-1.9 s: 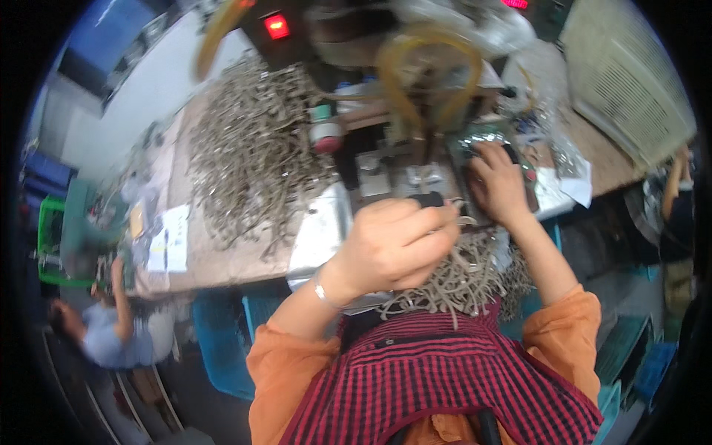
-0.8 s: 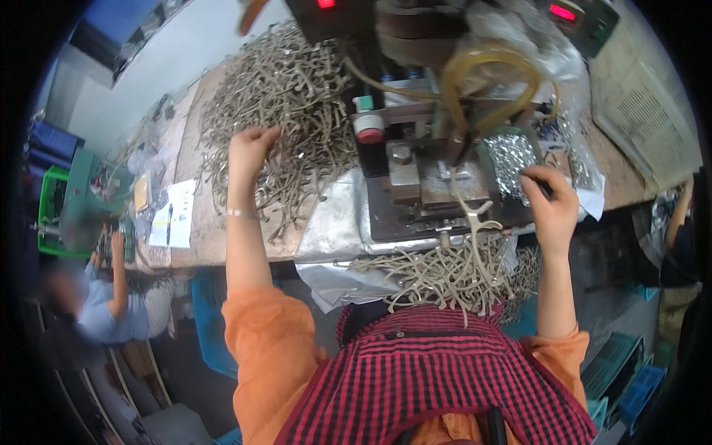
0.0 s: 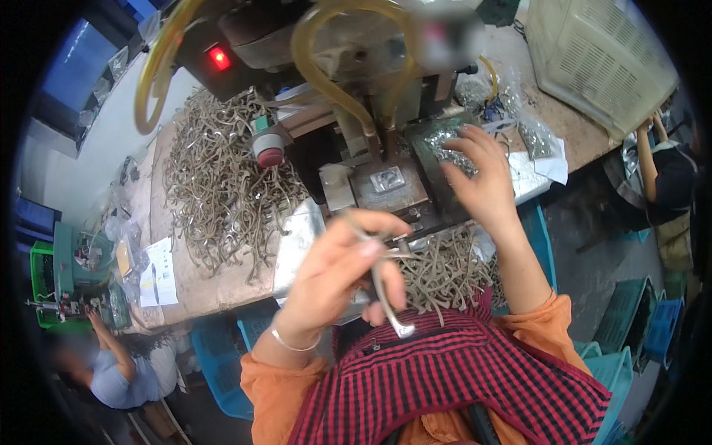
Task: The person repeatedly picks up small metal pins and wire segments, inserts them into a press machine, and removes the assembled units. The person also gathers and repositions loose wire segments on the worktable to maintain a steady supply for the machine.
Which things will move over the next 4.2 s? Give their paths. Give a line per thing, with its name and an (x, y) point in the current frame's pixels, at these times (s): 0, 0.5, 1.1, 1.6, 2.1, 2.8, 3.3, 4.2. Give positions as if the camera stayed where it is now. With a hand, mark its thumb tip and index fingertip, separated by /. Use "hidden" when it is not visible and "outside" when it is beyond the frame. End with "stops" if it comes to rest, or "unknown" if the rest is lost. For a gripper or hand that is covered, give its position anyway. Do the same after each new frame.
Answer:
beige branched wire segment: (376, 258) (409, 238) (409, 231) (409, 231) (409, 231) hidden hidden hidden
beige branched wire segment: hidden hidden hidden hidden (252, 206) (389, 241) (418, 214) (434, 213)
left hand: (363, 233)/(393, 219) (392, 209)/(419, 204) (206, 197)/(206, 196) (235, 185)/(231, 183) (237, 194)/(240, 192) (394, 261)/(402, 252) (406, 237)/(416, 224) (247, 159)/(247, 146)
right hand: (446, 171)/(447, 153) (428, 171)/(429, 159) (446, 150)/(445, 139) (437, 175)/(435, 164) (387, 170)/(393, 129) (488, 195)/(495, 181) (475, 156)/(478, 153) (452, 156)/(451, 146)

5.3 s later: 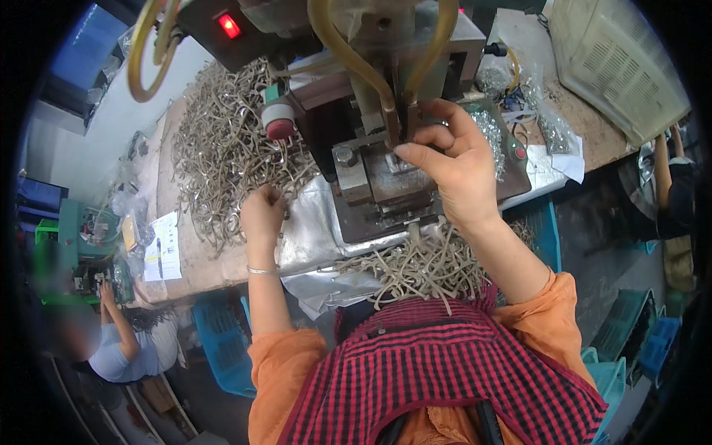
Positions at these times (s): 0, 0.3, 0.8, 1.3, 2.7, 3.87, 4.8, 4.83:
beige branched wire segment: hidden (287, 165) (429, 213) (433, 211) (433, 226) hidden hidden hidden
beige branched wire segment: hidden hidden hidden hidden (258, 171) (432, 207) stops
left hand: (280, 196)/(275, 193) (290, 188)/(287, 180) (415, 196)/(446, 206) (424, 207)/(451, 216) (245, 170)/(238, 161) (222, 195)/(210, 186) (226, 173)/(229, 165) (226, 180)/(229, 167)
right hand: (405, 151)/(414, 108) (446, 155)/(447, 117) (484, 150)/(488, 145) (475, 128)/(471, 117) (407, 150)/(419, 96) (495, 144)/(495, 138) (415, 144)/(417, 111) (414, 145)/(416, 110)

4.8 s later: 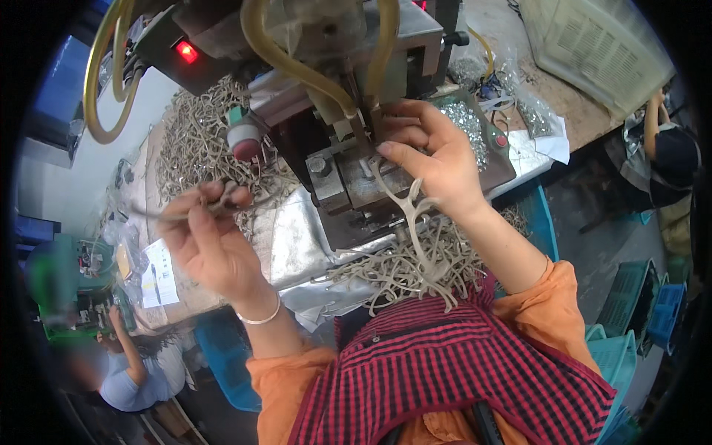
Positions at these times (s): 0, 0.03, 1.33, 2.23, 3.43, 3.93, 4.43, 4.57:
beige branched wire segment: (214, 207) (213, 213) (432, 197) (417, 209) hidden hidden hidden hidden
beige branched wire segment: hidden hidden hidden (243, 191) (418, 202) (405, 214) stops
left hand: (202, 202)/(205, 194) (201, 211)/(203, 197) (403, 230)/(412, 221) (247, 187)/(245, 182) (402, 231)/(417, 218) (260, 262)/(247, 252) (242, 226)/(246, 218) (241, 208)/(242, 203)
right hand: (386, 148)/(384, 114) (384, 149)/(383, 113) (443, 137)/(440, 125) (474, 149)/(473, 140) (457, 145)/(459, 135) (462, 129)/(461, 122) (474, 145)/(474, 137) (479, 155)/(476, 146)

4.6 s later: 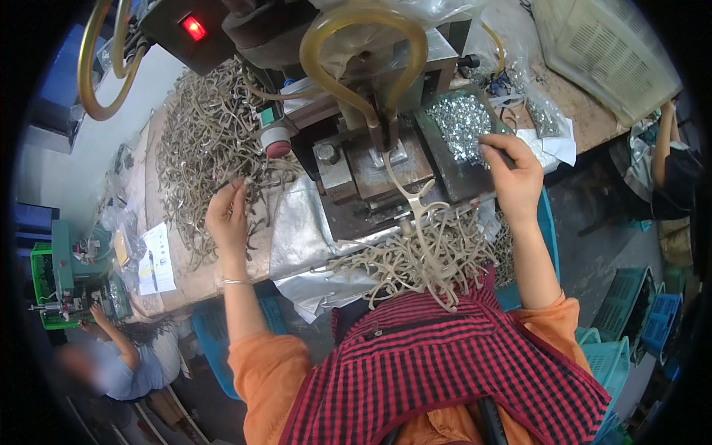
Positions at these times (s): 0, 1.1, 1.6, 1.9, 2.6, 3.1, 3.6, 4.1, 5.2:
beige branched wire segment: (245, 184) (429, 200) (421, 210) (416, 205) (416, 205) (416, 205) hidden hidden hidden
beige branched wire segment: hidden hidden hidden hidden hidden hidden hidden (215, 158) (294, 211)
left hand: (242, 192)/(243, 187) (404, 213)/(420, 211) (391, 226)/(403, 211) (356, 252)/(354, 229) (189, 305)/(169, 298) (258, 177)/(260, 170) (204, 147)/(205, 152) (225, 155)/(207, 136) (303, 190)/(323, 166)
right hand: (488, 150)/(486, 141) (458, 140)/(460, 124) (466, 132)/(466, 128) (440, 124)/(442, 116) (411, 125)/(405, 114) (390, 137)/(403, 87) (431, 126)/(431, 96) (476, 127)/(478, 122) (415, 177)/(412, 120)

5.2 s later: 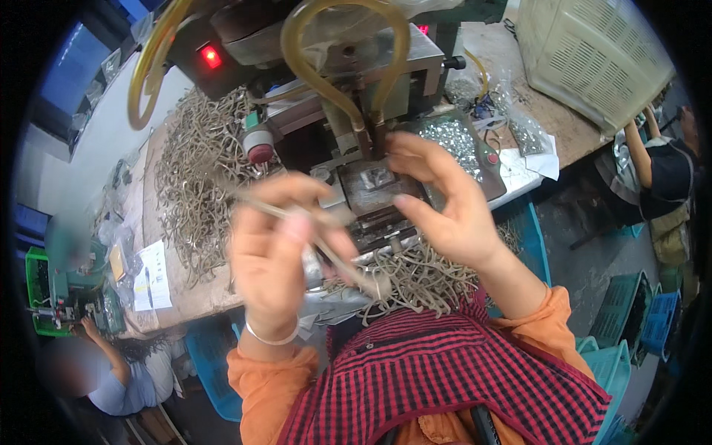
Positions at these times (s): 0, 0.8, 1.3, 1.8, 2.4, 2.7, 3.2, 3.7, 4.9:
beige branched wire segment: (306, 222) (404, 223) (391, 230) (391, 230) (391, 230) hidden hidden hidden hidden
beige branched wire segment: hidden hidden hidden (224, 255) (244, 211) (317, 228) (416, 224) (405, 221) (405, 221)
left hand: (309, 208)/(326, 188) (408, 200)/(437, 204) (233, 272)/(233, 271) (225, 253)/(219, 248) (257, 191)/(255, 171) (330, 219)/(347, 199) (403, 201)/(436, 201) (325, 256)/(335, 250) (249, 213)/(246, 215)
right hand: (406, 198)/(403, 147) (448, 145)/(447, 136) (453, 138)/(452, 129) (489, 173)/(488, 165) (386, 165)/(395, 120) (406, 186)/(407, 138) (461, 154)/(464, 147) (470, 144)/(468, 135) (389, 168)/(395, 128)

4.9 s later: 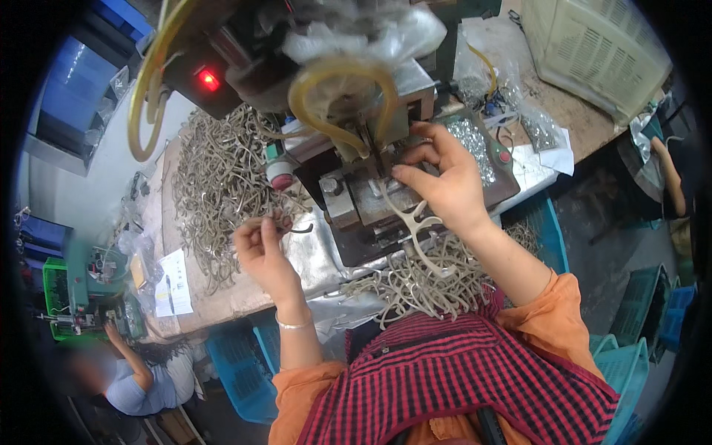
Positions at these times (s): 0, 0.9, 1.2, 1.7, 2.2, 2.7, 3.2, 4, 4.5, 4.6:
beige branched wire segment: (273, 227) (425, 218) (443, 214) (426, 220) (426, 220) hidden hidden hidden hidden hidden
beige branched wire segment: hidden hidden hidden hidden (260, 241) (187, 231) (269, 163) (418, 220) (432, 221) (430, 217)
left hand: (265, 221)/(262, 222) (407, 243)/(418, 238) (418, 242)/(425, 235) (237, 216)/(229, 216) (248, 226)/(255, 225) (194, 232)/(188, 227) (267, 162)/(242, 161) (403, 249)/(408, 245) (415, 251)/(418, 240) (415, 251)/(416, 240)
right hand: (398, 172)/(403, 132) (471, 154)/(476, 151) (453, 146)/(456, 139) (468, 151)/(471, 137) (476, 154)/(474, 147) (408, 168)/(410, 159) (384, 176)/(399, 118) (471, 165)/(476, 152) (459, 153)/(453, 143) (465, 138)/(459, 127)

